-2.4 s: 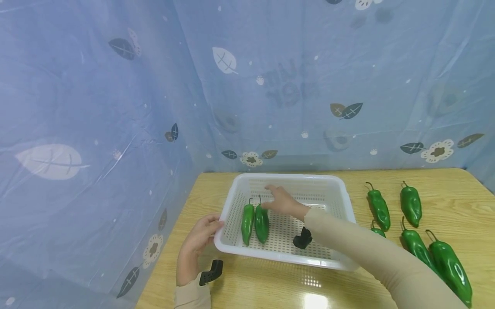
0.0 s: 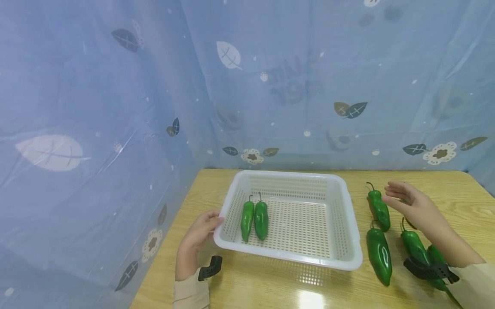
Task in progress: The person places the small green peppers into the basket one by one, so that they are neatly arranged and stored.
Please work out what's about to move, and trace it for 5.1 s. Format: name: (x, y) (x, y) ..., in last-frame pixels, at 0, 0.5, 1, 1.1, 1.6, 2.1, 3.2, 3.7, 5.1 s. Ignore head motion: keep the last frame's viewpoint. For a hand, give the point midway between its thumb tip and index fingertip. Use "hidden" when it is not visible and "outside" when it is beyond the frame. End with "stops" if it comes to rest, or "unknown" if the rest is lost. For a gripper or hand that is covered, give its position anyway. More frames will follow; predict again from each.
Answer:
green pepper: (439, 261) (439, 261) (439, 261) (439, 261) (439, 261) (439, 261) (451, 267) (451, 267) (457, 265)
right hand: (390, 190) (423, 216) (445, 233) (448, 235) (456, 239) (452, 238) (440, 246) (437, 244) (450, 240)

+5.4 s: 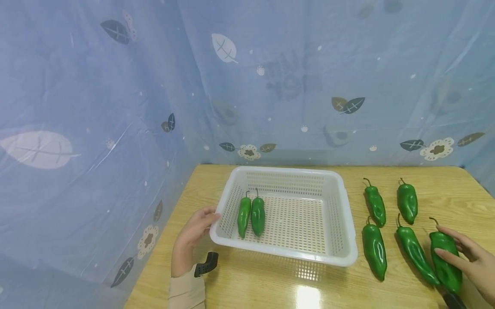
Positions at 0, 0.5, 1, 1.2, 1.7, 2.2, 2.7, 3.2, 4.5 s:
green pepper: (446, 260) (444, 254) (439, 245) (432, 239) (414, 224) (395, 213) (374, 208) (358, 204) (323, 198)
right hand: (443, 234) (440, 229) (431, 220) (426, 214) (410, 204) (390, 194) (368, 189) (353, 187) (318, 180)

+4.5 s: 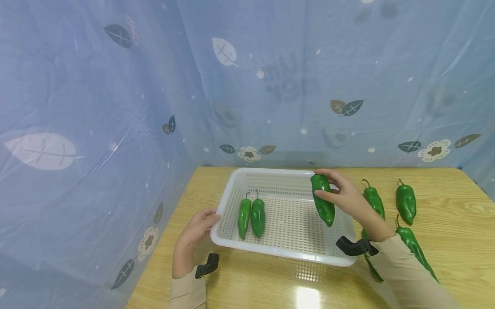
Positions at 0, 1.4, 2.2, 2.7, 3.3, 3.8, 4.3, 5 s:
green pepper: (323, 199) (296, 195) (282, 195) (277, 200) (273, 208) (272, 213) (271, 215) (271, 217)
right hand: (318, 181) (289, 178) (274, 179) (269, 185) (267, 195) (266, 200) (265, 203) (264, 207)

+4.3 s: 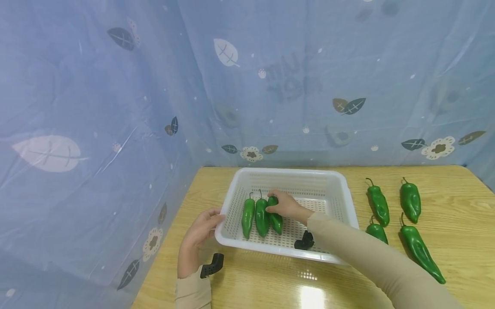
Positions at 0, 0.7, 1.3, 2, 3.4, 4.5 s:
right hand: (268, 203) (267, 207) (266, 209) (266, 209) (270, 195) (294, 170)

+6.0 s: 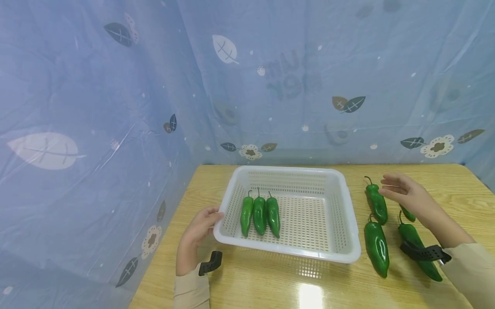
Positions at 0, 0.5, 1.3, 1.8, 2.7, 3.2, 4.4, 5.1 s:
curved green pepper: (418, 250) (418, 250) (418, 250) (419, 250) (419, 250) (417, 245) (388, 219) (367, 209)
right hand: (385, 183) (402, 204) (408, 227) (404, 230) (406, 230) (403, 220) (375, 197) (356, 186)

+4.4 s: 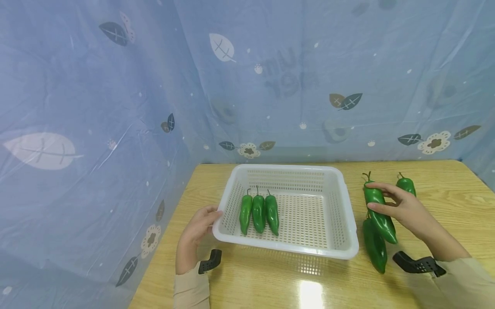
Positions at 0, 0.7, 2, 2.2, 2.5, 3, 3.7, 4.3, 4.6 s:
curved green pepper: (380, 214) (363, 205) (325, 189) (319, 191) (310, 193) (297, 196) (289, 201) (285, 208) (285, 210)
right hand: (372, 194) (353, 183) (318, 172) (311, 175) (302, 178) (289, 183) (280, 190) (277, 199) (276, 202)

